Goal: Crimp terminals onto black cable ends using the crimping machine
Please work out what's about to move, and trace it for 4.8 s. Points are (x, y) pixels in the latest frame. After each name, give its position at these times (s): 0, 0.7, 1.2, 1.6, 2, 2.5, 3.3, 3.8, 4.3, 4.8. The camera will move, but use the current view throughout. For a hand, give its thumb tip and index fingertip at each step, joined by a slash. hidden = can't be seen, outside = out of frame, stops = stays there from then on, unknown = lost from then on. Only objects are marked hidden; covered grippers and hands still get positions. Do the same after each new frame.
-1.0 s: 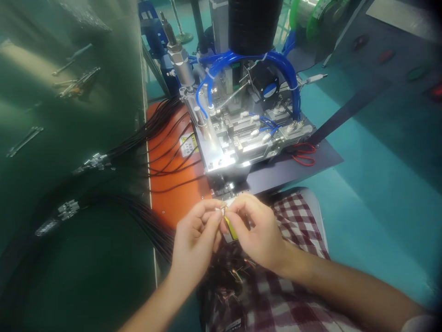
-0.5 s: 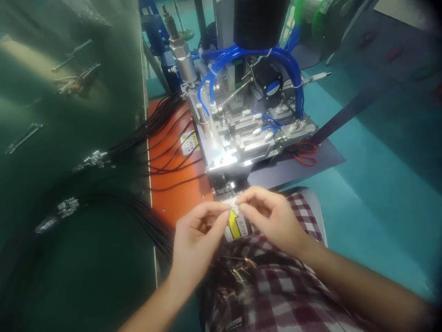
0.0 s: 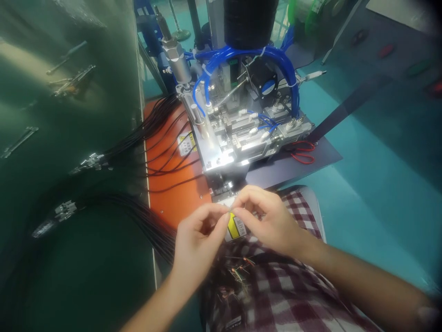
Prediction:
black cable with stripped end: (229, 211) (221, 203) (220, 201) (219, 204) (218, 206) (220, 204) (217, 205) (217, 205) (215, 204) (217, 194)
left hand: (231, 217)/(231, 215) (221, 204)/(221, 208) (218, 199)/(218, 208) (218, 201)/(217, 209) (218, 201)/(218, 211) (219, 199)/(218, 211) (215, 201)/(216, 211) (216, 202)/(216, 214) (214, 202)/(215, 209) (222, 194)/(220, 205)
right hand: (235, 208)/(235, 214) (224, 204)/(226, 207) (229, 196)/(228, 205) (225, 205)/(225, 212) (224, 206)/(226, 214) (227, 205)/(226, 206) (223, 207)/(220, 208) (223, 206)/(222, 208) (220, 208)/(220, 213) (222, 195)/(220, 195)

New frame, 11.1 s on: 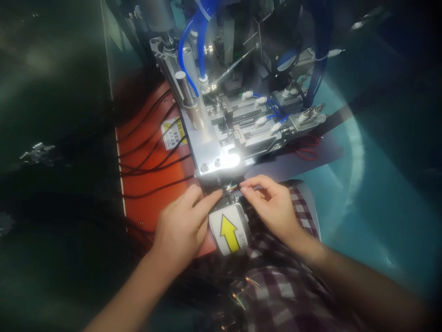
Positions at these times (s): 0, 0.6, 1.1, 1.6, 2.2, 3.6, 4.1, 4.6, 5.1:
right hand: (244, 189)/(241, 188) (236, 187)/(237, 192) (236, 186)/(237, 192) (238, 187)/(239, 193) (236, 185)/(237, 190) stops

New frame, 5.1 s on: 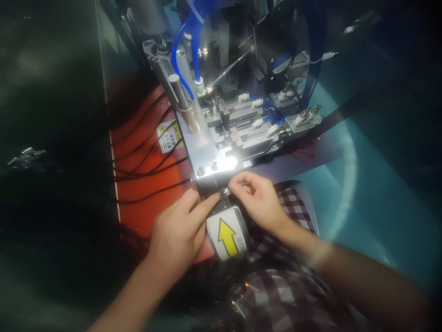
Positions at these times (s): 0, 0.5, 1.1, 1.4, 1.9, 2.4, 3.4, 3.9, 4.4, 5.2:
left hand: (203, 210)/(217, 196) (204, 210)/(218, 196) (202, 210)/(217, 196) (202, 210)/(217, 197) (200, 209)/(216, 198) (199, 211)/(216, 197) (194, 211)/(217, 195) (196, 210)/(218, 196) stops

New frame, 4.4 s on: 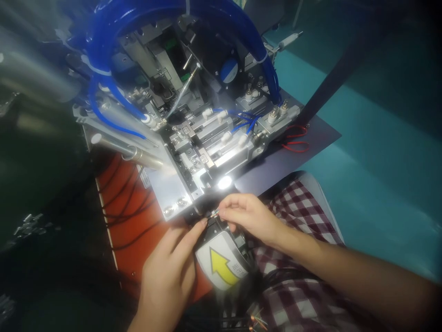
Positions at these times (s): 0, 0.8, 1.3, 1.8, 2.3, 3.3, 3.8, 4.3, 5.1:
black cable with stripped end: (209, 219) (201, 227) (188, 242) (181, 247) (171, 255) (178, 249) (176, 250) (174, 249) (158, 223)
left hand: (185, 246)/(204, 224) (186, 246)/(201, 233) (178, 256)/(185, 239) (163, 262)/(182, 247) (160, 266)/(169, 253) (155, 269)/(169, 252) (154, 273)/(169, 256) (154, 267)/(169, 251) (146, 234)/(161, 224)
right hand: (219, 214)/(220, 217) (216, 211)/(220, 218) (214, 213)/(220, 222) (215, 213)/(221, 223) (216, 213)/(222, 224) (218, 210)/(224, 218) (260, 213)/(262, 221) (267, 227)/(270, 235) (267, 264)/(281, 273)

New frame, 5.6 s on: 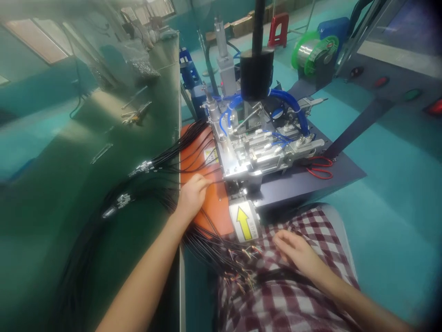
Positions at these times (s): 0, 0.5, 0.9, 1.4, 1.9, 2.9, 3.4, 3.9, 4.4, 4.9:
black cable with stripped end: hidden hidden (212, 228) (240, 213) (242, 201) (237, 197) (237, 198) (234, 195) stops
left hand: (207, 185)/(214, 184) (206, 207)/(214, 204) (197, 218)/(202, 222) (242, 216)/(247, 217) (240, 206)/(242, 208) (235, 199)/(236, 211) (236, 197)/(235, 203) (231, 192)/(230, 199) stops
right hand: (272, 236)/(280, 249) (264, 263)/(247, 249) (257, 274)/(241, 261) (252, 220)/(249, 215) (247, 201)/(248, 202) (243, 196)/(241, 196) (239, 199)/(238, 202) (236, 196)/(235, 199) (238, 201)/(236, 205) (237, 196)/(237, 199)

